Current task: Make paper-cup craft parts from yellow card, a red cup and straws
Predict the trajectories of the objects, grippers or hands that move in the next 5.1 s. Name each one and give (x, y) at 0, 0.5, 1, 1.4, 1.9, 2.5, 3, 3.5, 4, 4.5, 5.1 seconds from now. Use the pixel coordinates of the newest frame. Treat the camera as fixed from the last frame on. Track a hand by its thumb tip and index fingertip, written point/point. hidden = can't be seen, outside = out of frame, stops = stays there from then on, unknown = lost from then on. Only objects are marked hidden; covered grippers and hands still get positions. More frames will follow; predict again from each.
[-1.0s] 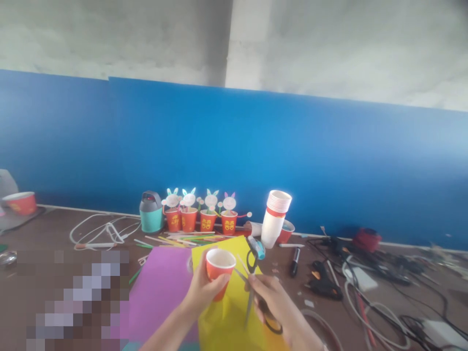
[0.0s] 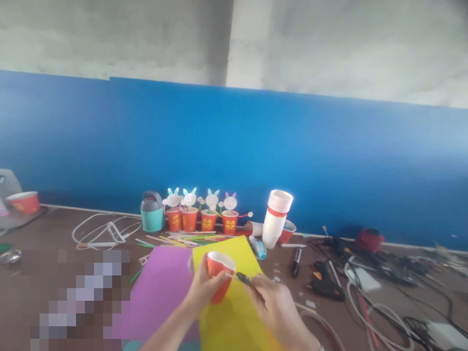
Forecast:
red paper cup: (220, 276) (210, 269) (214, 272) (216, 273) (217, 267) (223, 270) (228, 277) (227, 274) (223, 278) (227, 279) (226, 274)
black-handled scissors: (246, 280) (253, 277) (255, 300) stops
wooden skewer: (307, 315) (307, 315) (252, 272) (252, 281) (256, 284) (268, 298) (274, 307) (267, 312) (256, 309) (253, 302) (251, 294)
left hand: (231, 266)/(222, 260) (208, 252)/(213, 255) (217, 256)/(214, 249) (221, 259)/(215, 249) (224, 267)/(214, 245) (228, 279)/(228, 255) (231, 286)/(234, 266) (234, 299)/(230, 258) (226, 277)/(229, 259) (231, 289)/(229, 257) (228, 293)/(230, 261)
right hand: (249, 282)/(247, 293) (258, 279)/(260, 284) (255, 274)/(247, 272) (249, 280)/(240, 275) (249, 280)/(242, 285) (245, 282)/(241, 286) (242, 284)/(238, 289) (238, 281)/(237, 300) (240, 280)/(240, 304) (237, 282)/(236, 302) (244, 288)/(246, 302)

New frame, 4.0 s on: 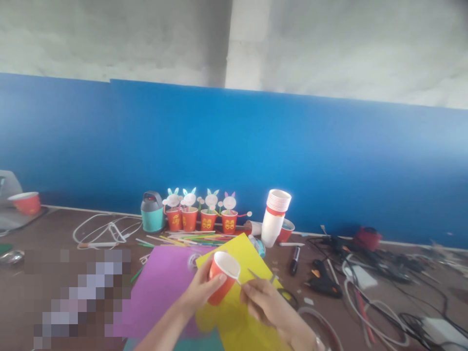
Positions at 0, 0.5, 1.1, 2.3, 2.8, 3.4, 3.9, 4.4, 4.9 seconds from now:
wooden skewer: (254, 303) (251, 296) (249, 289) (242, 285) (242, 272) (232, 276) (237, 275) stops
left hand: (226, 275)/(229, 258) (231, 287)/(228, 255) (228, 291)/(230, 260) (234, 295)/(232, 268) (236, 292)/(231, 255) (238, 290)/(230, 255) (237, 292)/(228, 256) (235, 284)/(227, 255) (234, 282)/(225, 253)
right hand: (240, 279)/(239, 302) (236, 280)/(236, 299) (244, 286)/(246, 300) (243, 283)/(246, 296) (252, 273)/(255, 278) (249, 278)/(249, 289) (249, 279)/(246, 286) (248, 278)/(251, 293) (248, 278)/(249, 283)

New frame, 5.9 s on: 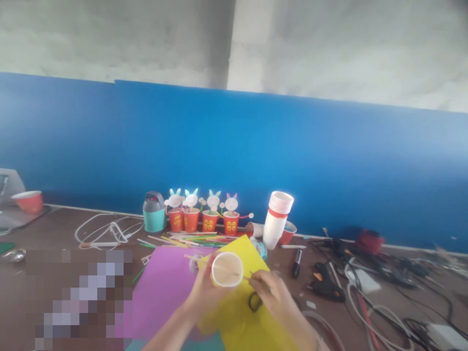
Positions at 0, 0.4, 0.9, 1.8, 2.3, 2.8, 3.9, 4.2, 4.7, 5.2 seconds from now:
red paper cup: (227, 271) (229, 274) (229, 274) (229, 275) (257, 337) hidden (219, 266) (227, 275) (228, 278) (235, 289)
wooden skewer: (233, 274) (233, 275) (230, 274) (229, 275) (244, 285) (271, 272) (263, 299) (260, 316) (266, 318) (283, 317)
left hand: (236, 283)/(229, 259) (237, 287)/(231, 264) (235, 290)/(233, 267) (235, 291)/(234, 268) outside/(261, 350) outside (221, 271)/(211, 247) (226, 277)/(224, 256) (230, 280)/(227, 258) (235, 289)/(238, 271)
right hand: (249, 277)/(252, 290) (254, 276)/(259, 299) (249, 281)/(255, 295) (249, 283)/(250, 309) (244, 285)/(241, 304) (270, 259)/(269, 266) (262, 294)/(256, 317) (244, 292)/(245, 318) (242, 292)/(245, 308) (245, 289)/(246, 302)

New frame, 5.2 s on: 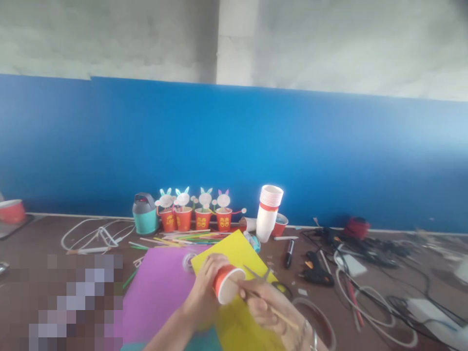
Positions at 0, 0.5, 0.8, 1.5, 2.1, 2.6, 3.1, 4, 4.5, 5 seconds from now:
red paper cup: (228, 284) (228, 278) (208, 256) (160, 235) (186, 282) (187, 286) stops
wooden skewer: (271, 307) (257, 297) (260, 264) (256, 252) (275, 263) (276, 282) hidden hidden hidden hidden
left hand: (228, 284)/(229, 266) (226, 278)/(229, 263) (219, 260)/(214, 245) (151, 227)/(161, 221) (186, 301)/(183, 256) (179, 299)/(177, 254) (177, 235)/(179, 237) (190, 227)/(186, 243) (183, 236)/(185, 237) (190, 244)/(193, 247)
right hand: (237, 283)/(239, 296) (243, 287)/(255, 307) (257, 257)/(253, 273) (261, 261)/(260, 269) (300, 268)/(291, 261) (208, 244)/(203, 245) (213, 240)/(208, 240) (215, 239)/(210, 239) (204, 248)/(197, 246) (206, 249)/(203, 251)

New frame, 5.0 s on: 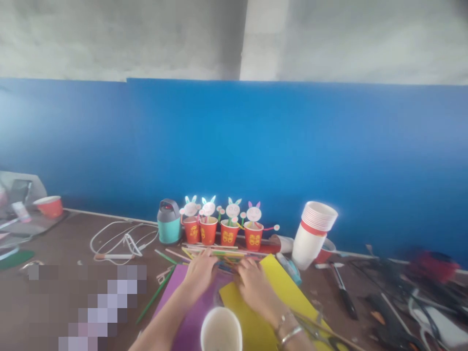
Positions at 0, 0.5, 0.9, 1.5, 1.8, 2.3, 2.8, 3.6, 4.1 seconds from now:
blue straw: (218, 254) (221, 255) (220, 251) (218, 259) (221, 265) (225, 275) (212, 251) (216, 259) (213, 250)
purple straw: hidden hidden (236, 251) (247, 297) (240, 284) (240, 249) (258, 256) stops
left hand: (216, 264)/(220, 267) (215, 265)/(221, 259) (219, 255)/(222, 254) (219, 261)/(222, 260) (221, 274)/(236, 271) (218, 278)/(235, 278) (205, 255)/(212, 251) (210, 261)/(218, 260) (218, 252)/(221, 247)
right hand: (237, 274)/(232, 275) (243, 270)/(233, 268) (241, 259)/(239, 249) (244, 269)/(235, 270) (255, 275)/(241, 276) (248, 260)/(241, 256) (255, 272)/(250, 277) (257, 270)/(250, 272) (254, 268)/(250, 276)

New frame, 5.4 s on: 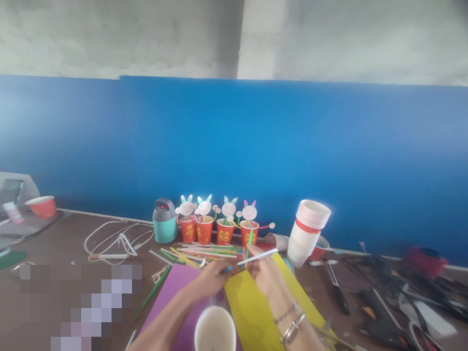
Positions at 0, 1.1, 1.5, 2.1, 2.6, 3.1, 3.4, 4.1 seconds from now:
blue straw: (227, 269) (196, 245) (206, 254) (207, 252) (209, 250) (224, 265) (237, 277) (234, 279)
green straw: (249, 245) (260, 242) (263, 250) (257, 248) (243, 261) (259, 273) (254, 278) (242, 278)
white straw: (257, 257) (221, 256) (221, 256) (221, 256) hidden hidden hidden hidden
pale pink straw: hidden hidden hidden (218, 246) (223, 245) (233, 301) (242, 309) (243, 310)
left hand: (234, 274)/(243, 274) (193, 249)/(201, 243) (203, 256)/(211, 252) (203, 260)/(213, 255) (216, 237)/(225, 232) (223, 236)/(233, 243) (243, 253)/(246, 249) (240, 250)/(243, 252)
right hand: (247, 244)/(250, 248) (258, 237)/(259, 245) (258, 239)/(260, 249) (260, 252)/(255, 252) (235, 265)/(233, 268) (254, 263)/(255, 275) (252, 268)/(250, 275) (239, 275)/(238, 278)

